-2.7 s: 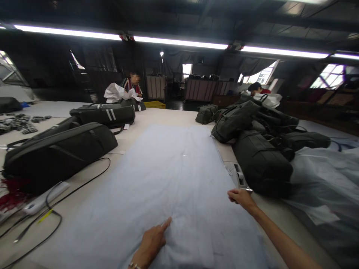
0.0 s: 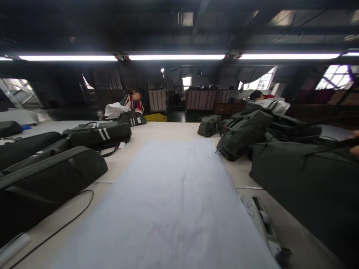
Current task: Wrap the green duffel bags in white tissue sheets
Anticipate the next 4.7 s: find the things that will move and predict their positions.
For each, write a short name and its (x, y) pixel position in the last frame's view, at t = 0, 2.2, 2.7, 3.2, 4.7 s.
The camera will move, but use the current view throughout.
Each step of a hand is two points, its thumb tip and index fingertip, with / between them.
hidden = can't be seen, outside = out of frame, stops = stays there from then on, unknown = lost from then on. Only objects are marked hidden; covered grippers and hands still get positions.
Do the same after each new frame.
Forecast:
green duffel bag with white stripes: hidden (79, 182) (104, 178) (112, 176) (103, 182)

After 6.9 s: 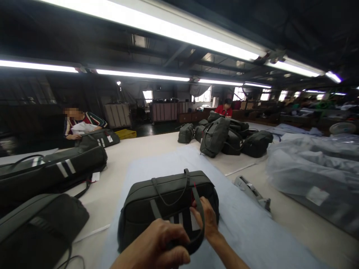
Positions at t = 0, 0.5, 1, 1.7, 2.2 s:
green duffel bag with white stripes: (167, 209) (162, 218) (157, 226) (160, 218) (167, 213)
left hand: (185, 257)/(184, 254) (186, 230)/(185, 200) (184, 239)/(186, 240) (179, 249)/(181, 246) (115, 232)/(123, 229)
right hand: (195, 207)/(195, 208) (199, 197)/(198, 196) (176, 221)/(176, 219) (190, 194)/(183, 197) (196, 172)/(191, 172)

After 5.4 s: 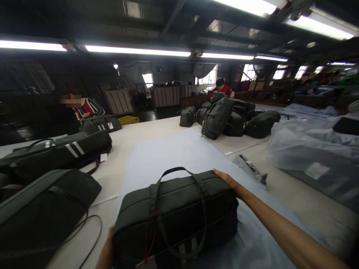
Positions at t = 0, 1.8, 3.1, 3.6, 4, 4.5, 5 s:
white tissue sheet: (177, 164) (182, 156) (171, 209) (172, 226) (185, 223) (186, 227) (186, 245)
right hand: (214, 169)/(210, 176) (180, 136)/(180, 137) unknown

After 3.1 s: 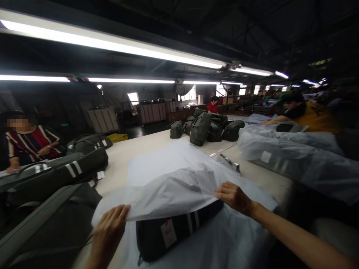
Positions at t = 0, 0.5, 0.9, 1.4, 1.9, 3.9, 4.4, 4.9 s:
white tissue sheet: (177, 194) (182, 194) (188, 195) (189, 202) (191, 216) (182, 205) (176, 204) (181, 198)
left hand: (121, 217)/(129, 209) (148, 215)/(151, 210) (205, 194)/(209, 179) stops

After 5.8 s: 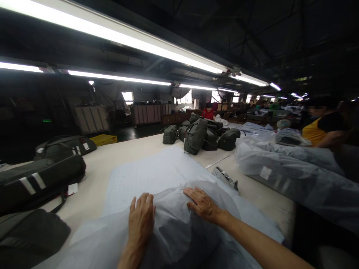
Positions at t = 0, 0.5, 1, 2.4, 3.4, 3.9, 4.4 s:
white tissue sheet: (174, 228) (181, 214) (197, 212) (191, 208) (187, 206) (190, 206) (195, 209)
left hand: (153, 205)/(156, 201) (200, 209)/(198, 197) (199, 205)/(197, 195) (202, 205)/(198, 195) (197, 209)/(196, 198) (199, 208)/(197, 197) (202, 206)/(198, 196)
right hand: (187, 204)/(182, 192) (201, 188)/(193, 183) (232, 209)/(232, 211) (207, 188)/(206, 188) (199, 181)/(203, 179) (209, 175)/(207, 175) (219, 184)/(213, 180)

